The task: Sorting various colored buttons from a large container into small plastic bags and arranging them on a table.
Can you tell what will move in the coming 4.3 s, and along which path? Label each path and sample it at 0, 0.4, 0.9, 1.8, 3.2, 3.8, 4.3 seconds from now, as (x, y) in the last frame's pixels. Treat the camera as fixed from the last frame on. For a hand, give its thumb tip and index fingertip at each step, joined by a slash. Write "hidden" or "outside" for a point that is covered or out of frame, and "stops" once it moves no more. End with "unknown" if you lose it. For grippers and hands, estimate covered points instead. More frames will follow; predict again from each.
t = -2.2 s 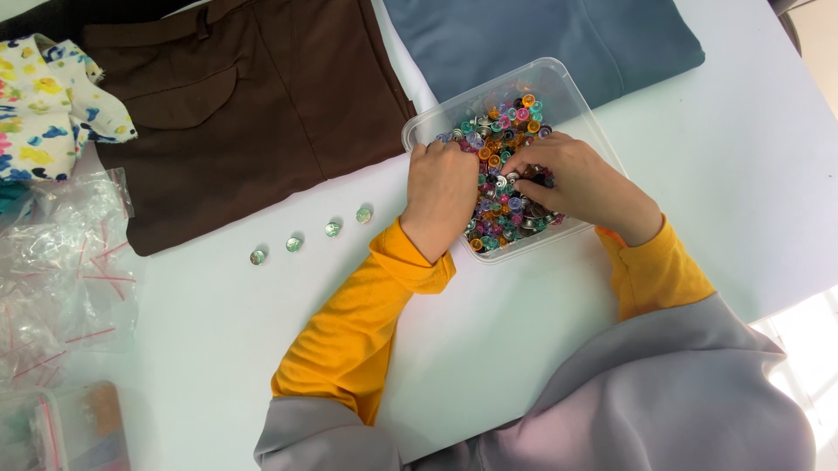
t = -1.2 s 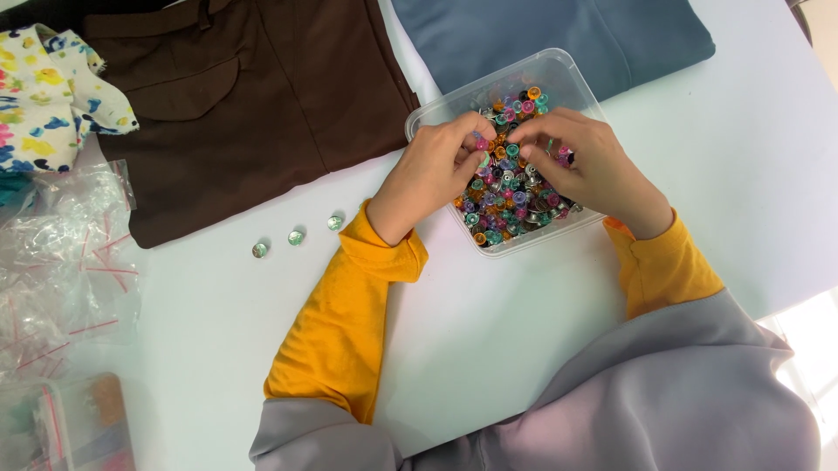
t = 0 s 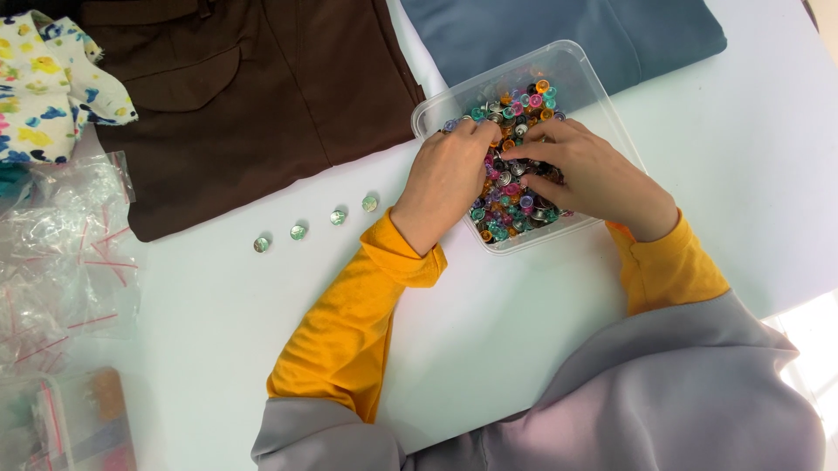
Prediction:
pale green shiny button: hidden hidden (527, 156) hidden (382, 224) (373, 223) (370, 227)
pale green shiny button: hidden hidden hidden (356, 270) hidden (345, 239) (336, 242)
left hand: (475, 159)/(496, 139) (475, 159)/(496, 140) (476, 156)/(498, 134) (356, 277)/(358, 270) (339, 252)/(339, 245) (339, 253)/(338, 244) (337, 257)/(326, 238)
right hand: (525, 179)/(513, 156) (527, 170)/(530, 164) (532, 141)/(536, 157) (401, 326)/(390, 332) (374, 236)/(369, 231) (372, 235)/(362, 234) (368, 253)/(357, 246)

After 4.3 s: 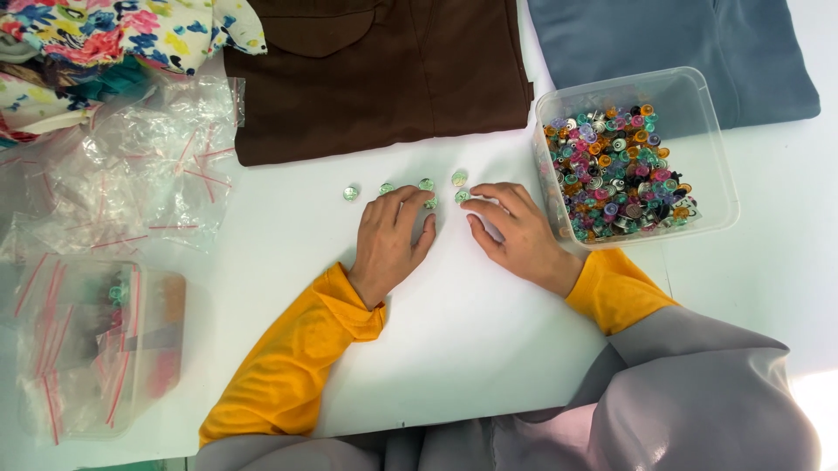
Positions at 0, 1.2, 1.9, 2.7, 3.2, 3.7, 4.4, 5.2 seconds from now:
left hand: (431, 214)/(430, 193) (592, 191)/(591, 169) (640, 154)/(654, 139) (613, 188)/(629, 151) (613, 187)/(620, 171) (606, 187)/(616, 180) (601, 179)/(601, 175) (639, 131)/(655, 132)
right hand: (468, 215)/(462, 205) (616, 192)/(613, 155) (672, 146)/(659, 130) (671, 168)/(645, 126) (669, 158)/(650, 129) (662, 157)/(657, 133) (647, 157)/(645, 157) (689, 139)/(665, 134)

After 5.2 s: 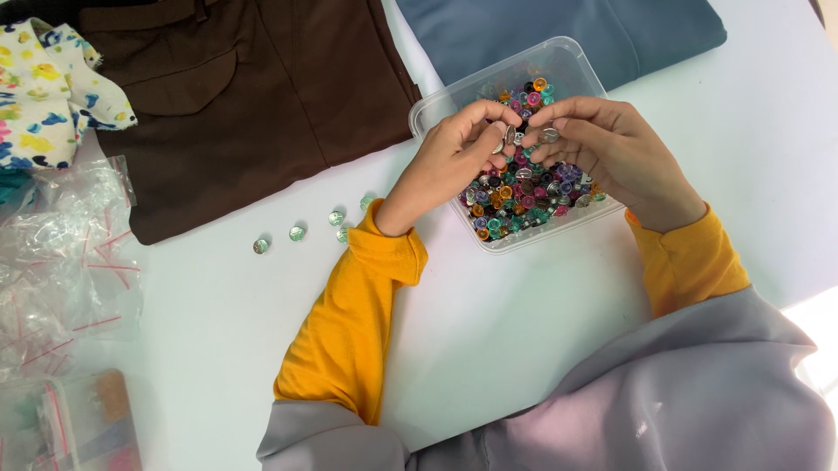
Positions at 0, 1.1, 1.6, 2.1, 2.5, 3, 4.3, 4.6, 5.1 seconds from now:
pale green shiny button: (508, 135) (436, 230) (345, 251) (277, 266) (272, 268) stops
pale green shiny button: (549, 135) (464, 233) (379, 243) (311, 251) stops
left hand: (499, 128)/(519, 124) (438, 232)/(440, 231) (284, 286)/(287, 280) (263, 277)/(259, 272) (267, 280)/(252, 272) (262, 281)/(256, 276) (497, 204)/(489, 184) (489, 205)/(499, 149) (485, 179)/(494, 158)
right hand: (555, 123)/(530, 122) (463, 248)/(456, 243) (335, 286)/(328, 290) (292, 256)/(293, 256) (291, 267)/(285, 259) (296, 263)/(292, 262) (513, 206)/(496, 140) (518, 225)/(504, 145) (511, 197)/(507, 141)

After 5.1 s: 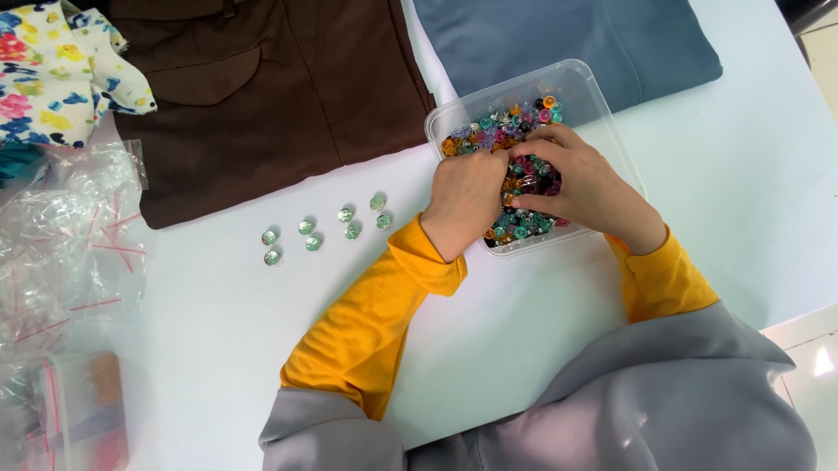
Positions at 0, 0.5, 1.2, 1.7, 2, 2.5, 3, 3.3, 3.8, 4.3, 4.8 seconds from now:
pale silvery button: hidden hidden (538, 141) (541, 143) (532, 160) (527, 166) (524, 176) (529, 156) (524, 155) (374, 307) (232, 263)
brown-backed metal button: hidden hidden hidden hidden hidden hidden hidden (509, 154) (500, 161) (337, 268) (227, 271)
left hand: (488, 188)/(497, 169) (508, 191)/(507, 161) (513, 180)/(515, 175) (502, 182)/(501, 182) (521, 175)/(524, 140) (514, 171)/(519, 164) (504, 167)/(520, 148) (500, 160)/(515, 137) (491, 161)/(510, 150) (328, 271)/(328, 265) (216, 276)/(218, 269)
right hand: (512, 206)/(512, 152) (528, 173)/(524, 165) (546, 149)/(542, 147) (547, 148)/(539, 147) (540, 157)/(535, 173) (537, 164)/(536, 175) (532, 176)/(522, 168) (536, 156)/(533, 146) (537, 146)/(526, 150) (380, 302)/(366, 307) (236, 258)/(227, 262)

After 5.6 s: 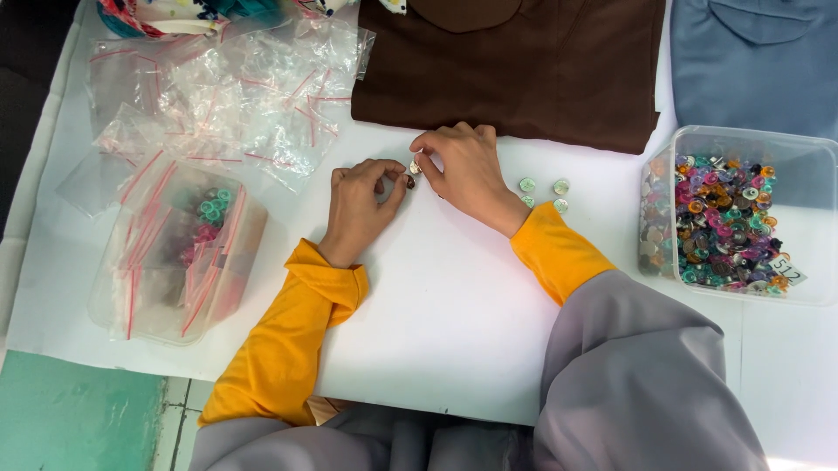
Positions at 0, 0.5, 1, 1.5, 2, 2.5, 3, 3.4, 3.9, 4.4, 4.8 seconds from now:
small clear zip bag: (327, 120) (327, 120) (320, 127) (414, 193) (446, 225) (434, 226) (430, 237) (425, 241) (403, 215) (348, 152) (404, 181)
brown-backed metal button: (410, 182) (406, 182) (406, 182) (406, 182) (406, 182) (406, 182) (406, 182) (406, 182) (412, 175) (419, 167) (427, 157)
left hand: (403, 178)/(404, 172) (332, 184)/(314, 174) (346, 179)/(332, 160) (401, 176)/(410, 177) (447, 206)/(443, 209) (438, 212)/(428, 207) (434, 224)/(430, 220) (437, 227)/(434, 224) (417, 222)/(411, 193) (369, 165)/(345, 110) (418, 204)/(395, 143)
right hand: (424, 157)/(417, 154) (323, 171)/(311, 145) (345, 153)/(325, 140) (440, 206)/(426, 184) (454, 207)/(459, 186) (448, 208)/(454, 197) (452, 209)/(454, 203) (450, 222)/(450, 227) (440, 215)/(434, 200) (417, 194)/(403, 187) (433, 162)/(423, 151)

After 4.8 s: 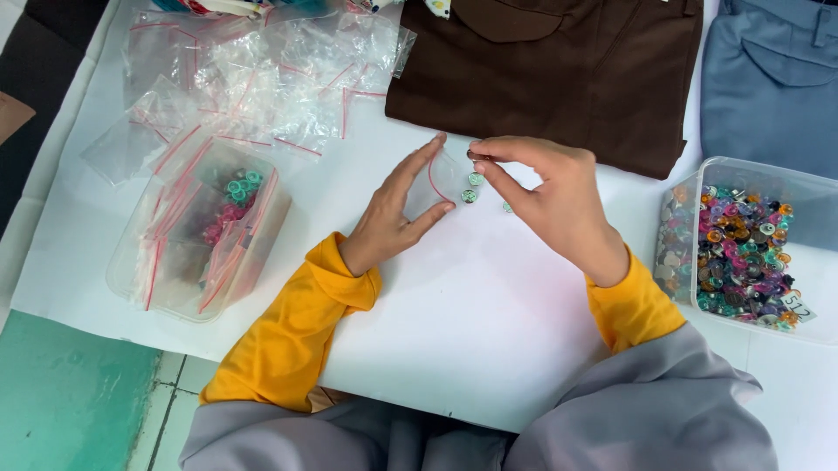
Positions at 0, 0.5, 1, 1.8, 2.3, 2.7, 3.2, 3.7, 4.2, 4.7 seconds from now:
small clear zip bag: (439, 181) (441, 191) (410, 187) (435, 229) (436, 228) (413, 189) (465, 202) (506, 221) (502, 220) (498, 216)
pale green shiny button: (475, 178) (472, 186) (469, 193) (449, 201) hidden hidden hidden hidden hidden hidden
pale green shiny button: hidden hidden hidden hidden hidden (512, 187) (534, 153) (522, 194) (521, 197) hidden
pale green shiny button: (469, 196) (469, 196) (468, 197) (447, 203) hidden hidden hidden hidden hidden hidden
pale green shiny button: (508, 205) (508, 205) hidden hidden hidden (510, 205) (532, 160) (522, 197) (524, 199) hidden
pale silvery button: (473, 154) (455, 173) (424, 222) hidden hidden hidden hidden hidden hidden hidden
brown-backed metal button: (475, 158) (456, 177) (414, 226) hidden hidden hidden hidden hidden hidden hidden
left hand: (452, 204)/(438, 142) (457, 210)/(450, 151) (377, 161)/(426, 136) (425, 211)/(470, 202) (417, 211)/(467, 198) (378, 164)/(433, 148) (437, 173)/(492, 164) (487, 191)/(527, 196) (484, 197)/(529, 198) (476, 185)/(531, 186)
right hand: (479, 163)/(471, 152) (470, 186)/(464, 185) (470, 204)/(464, 191) (458, 205)/(447, 199) (463, 198)/(455, 184) (515, 210)/(508, 185) (528, 169)/(531, 161) (539, 194)/(524, 191) (536, 198)/(531, 196) (533, 162)/(526, 156)

